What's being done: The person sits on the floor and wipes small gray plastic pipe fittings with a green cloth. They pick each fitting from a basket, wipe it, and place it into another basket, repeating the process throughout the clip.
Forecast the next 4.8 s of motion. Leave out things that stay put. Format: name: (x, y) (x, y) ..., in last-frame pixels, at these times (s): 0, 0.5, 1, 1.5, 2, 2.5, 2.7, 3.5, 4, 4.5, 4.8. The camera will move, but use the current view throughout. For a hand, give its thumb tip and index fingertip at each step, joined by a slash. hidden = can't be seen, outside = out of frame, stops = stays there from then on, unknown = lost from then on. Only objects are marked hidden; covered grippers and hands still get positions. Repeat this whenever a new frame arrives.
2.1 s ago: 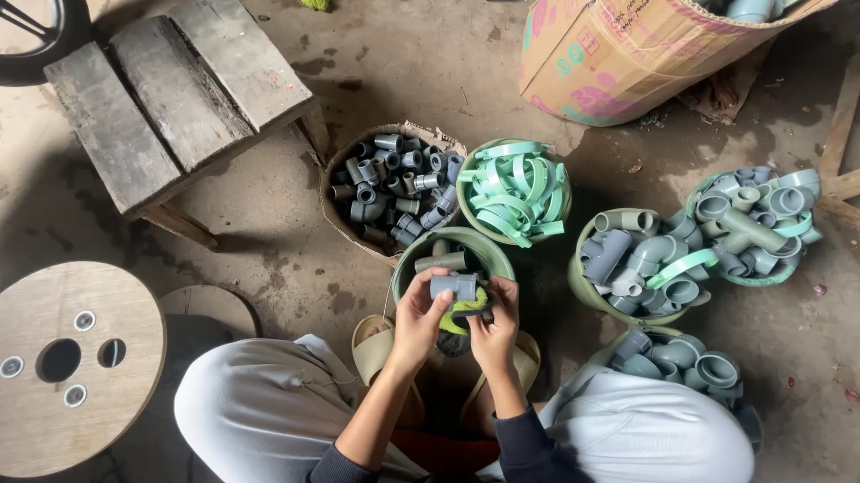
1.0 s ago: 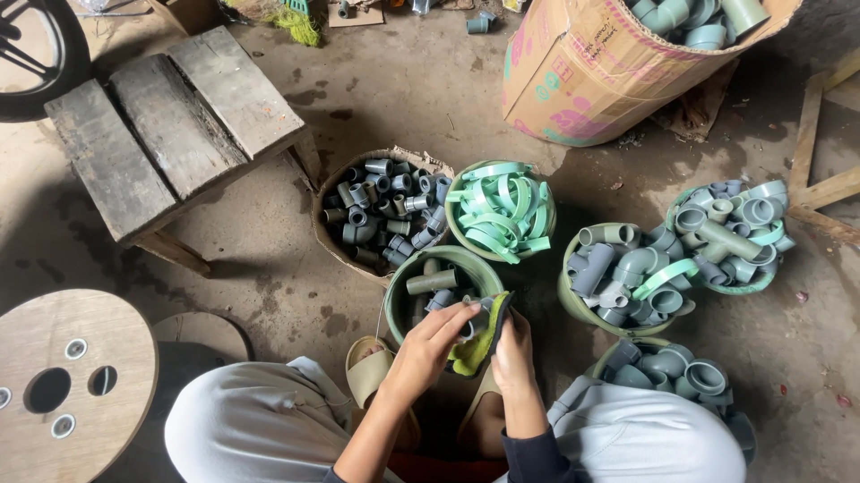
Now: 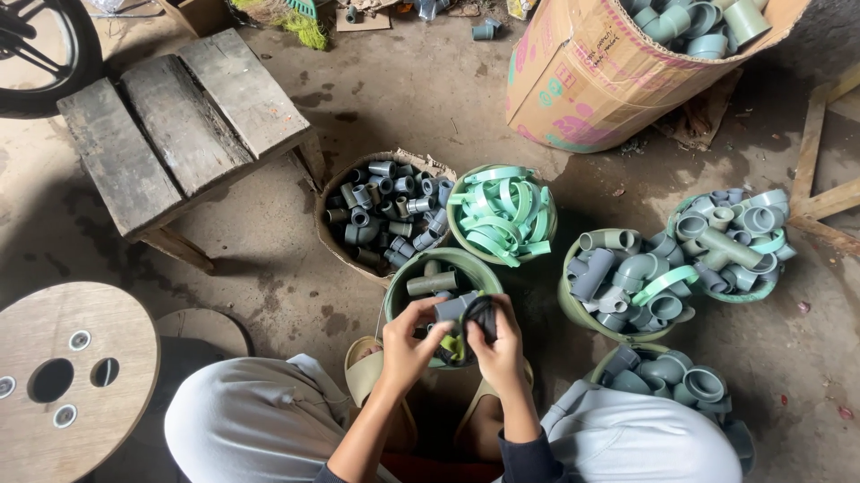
green cloth with dark backing: (470, 329) (494, 315) (463, 333) (464, 330) (465, 323) (460, 330) (471, 321) (454, 336) (475, 332) (456, 329) (478, 320)
gray pipe adapter fitting: (454, 310) (471, 316) (457, 304) (455, 304) (455, 309) (450, 302) (458, 303) (447, 308) (439, 311) (439, 324) (459, 305)
left hand: (453, 323)/(444, 297) (457, 329)/(479, 319) (436, 307)/(447, 301) (435, 307)/(445, 283) (449, 317)/(450, 301) (429, 303)/(440, 294) (445, 315)/(443, 291) (424, 304)/(433, 300) (414, 300)/(433, 283) (416, 306)/(457, 299) (437, 309)/(444, 299)
right hand: (470, 318)/(476, 308) (494, 309)/(487, 307) (460, 316)/(471, 312) (471, 311)/(475, 313) (459, 316)/(469, 310) (462, 314)/(467, 312) (470, 310)/(473, 307) (447, 324)/(456, 321) (503, 308)/(492, 310) (455, 317)/(453, 321) (476, 313)/(481, 311)

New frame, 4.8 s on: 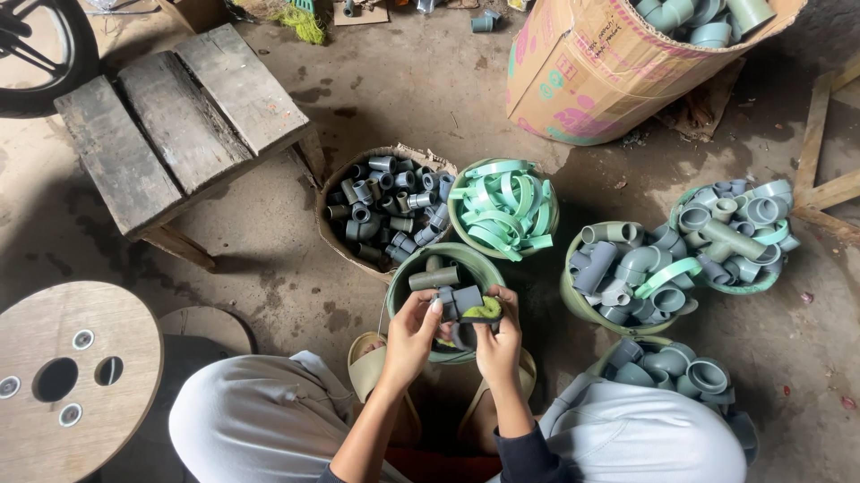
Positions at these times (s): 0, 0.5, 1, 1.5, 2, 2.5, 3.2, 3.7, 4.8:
green cloth with dark backing: (478, 315) (495, 315) (487, 318) (466, 325) (494, 316) (469, 330) (471, 326) (496, 317) (548, 311)
gray pipe adapter fitting: (460, 301) (464, 311) (466, 312) (449, 302) (468, 316) (453, 305) (455, 299) (474, 324) (436, 288)
left hand: (438, 304)/(444, 295) (456, 316)/(451, 297) (464, 327)/(463, 293) (414, 294)/(435, 280) (469, 329)/(468, 308) (427, 299)/(444, 293) (420, 299)/(439, 284) (476, 339)/(479, 325) (428, 296)/(417, 286)
right hand: (477, 308)/(481, 306) (495, 305)/(484, 301) (480, 312)/(485, 311) (474, 311)/(471, 313) (489, 308)/(487, 301) (473, 316)/(472, 316) (476, 311)/(476, 315) (493, 304)/(488, 311) (592, 304)/(574, 289)

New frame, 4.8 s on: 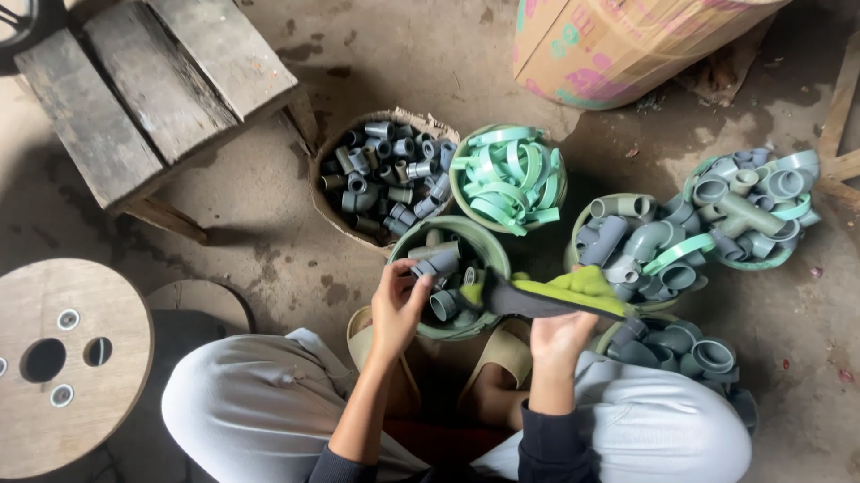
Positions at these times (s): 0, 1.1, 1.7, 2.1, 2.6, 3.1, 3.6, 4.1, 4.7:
green cloth with dark backing: (554, 294) (515, 283) (519, 289) (483, 309) (493, 316) (472, 313) (468, 323) (488, 314) (471, 317)
gray pipe adapter fitting: hidden (400, 216) (396, 200) (471, 287) (473, 305) (465, 296) (457, 295) (468, 315) (464, 293)
left hand: (427, 278)/(415, 266) (406, 218)/(394, 210) (408, 194)/(405, 201) (466, 276)/(464, 262) (475, 320)/(473, 292) (456, 313)/(446, 280) (441, 301)/(437, 274) (467, 324)/(477, 315) (454, 309)/(448, 277)
right hand: (600, 287)/(582, 271) (552, 271)/(524, 260) (541, 267)/(516, 250) (481, 301)/(497, 274) (495, 285)/(484, 299) (460, 307)/(471, 300) (460, 310)/(467, 312) (485, 294)/(480, 303) (465, 307)/(477, 307)

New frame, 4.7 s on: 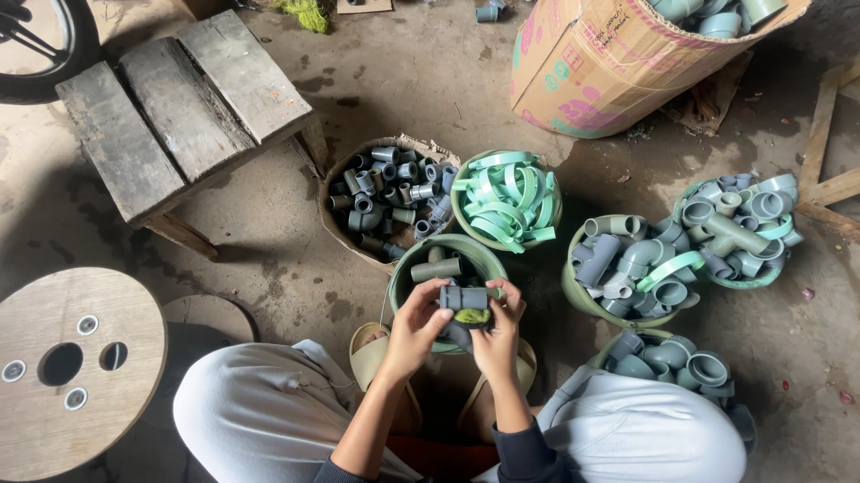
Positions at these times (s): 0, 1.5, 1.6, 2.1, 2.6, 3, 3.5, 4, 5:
green cloth with dark backing: (469, 321) (467, 316) (478, 313) (488, 308) (454, 319) (480, 309) (459, 322) (481, 315) (462, 327)
gray pipe adapter fitting: (462, 297) (461, 295) (464, 302) (421, 308) (436, 302) (457, 310) (449, 302) (465, 309) (452, 312)
left hand: (453, 310)/(447, 281) (449, 304)/(446, 280) (462, 319)/(454, 283) (407, 291)/(423, 272) (408, 286)/(422, 276) (464, 318)/(462, 291) (427, 294)/(434, 293) (468, 323)/(472, 304) (454, 328)/(454, 306)
right hand: (464, 311)/(475, 311) (457, 311)/(468, 307) (470, 307)/(475, 306) (474, 304)/(476, 288) (450, 310)/(448, 317) (478, 305)/(478, 309) (454, 313)/(459, 312) (484, 301)/(477, 310) (463, 314)/(466, 317)

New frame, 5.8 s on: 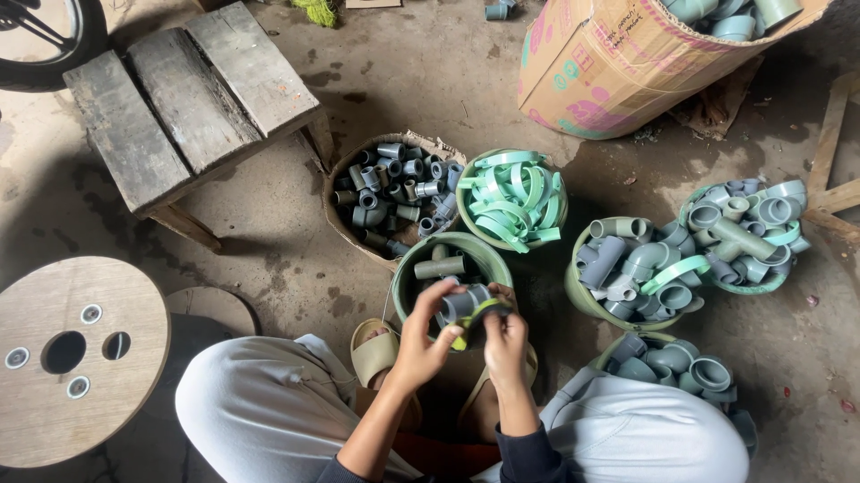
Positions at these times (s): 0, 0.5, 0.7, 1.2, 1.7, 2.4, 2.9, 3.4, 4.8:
green cloth with dark backing: (484, 318) (495, 315) (499, 310) (448, 330) (458, 320) (495, 305) (450, 319) (465, 318) (528, 296)
gray pipe adapter fitting: (464, 303) (475, 326) (458, 309) (438, 317) (451, 300) (440, 305) (442, 311) (454, 295) (420, 275)
left hand: (462, 320)/(454, 278) (476, 335)/(486, 312) (452, 316)/(454, 284) (407, 310)/(427, 281) (436, 297)/(439, 285) (427, 306)/(430, 280) (425, 306)/(457, 291) (446, 304)/(439, 286) (463, 276)/(461, 256)
right hand: (489, 300)/(479, 302) (504, 298)/(490, 303) (505, 289)/(487, 290) (436, 337)/(440, 322) (451, 313)/(462, 315) (494, 294)/(492, 286) (442, 319)/(450, 326) (467, 310)/(470, 309) (584, 291)/(560, 293)

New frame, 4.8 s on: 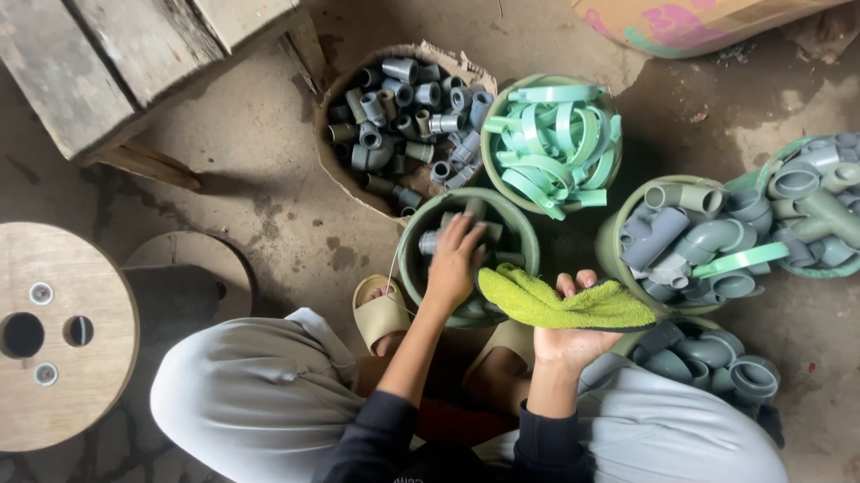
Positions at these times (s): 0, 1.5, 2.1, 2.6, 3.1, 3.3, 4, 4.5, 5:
green cloth with dark backing: (564, 302) (541, 291) (540, 346) (504, 319) (484, 340) (507, 316) (506, 334) (516, 337) (473, 327)
gray-green pipe fitting: hidden (401, 173) (522, 329) (480, 325) (478, 317) (473, 316) (484, 315) (489, 324) (458, 327)
left hand: (483, 249)/(483, 226) (418, 166)/(413, 165) (511, 334)/(519, 312) (479, 350)/(496, 328) (454, 302)/(457, 313) (483, 336)/(473, 301) (467, 322)/(466, 297) (469, 340)/(474, 310) (444, 319)/(474, 318)
right hand: (638, 308)/(606, 305) (592, 290)/(556, 265) (546, 328)/(561, 306) (508, 308)/(510, 300) (484, 327)/(491, 328) (503, 313)/(507, 317) (503, 321)/(511, 325) (554, 319)/(552, 304) (466, 319)/(455, 327)

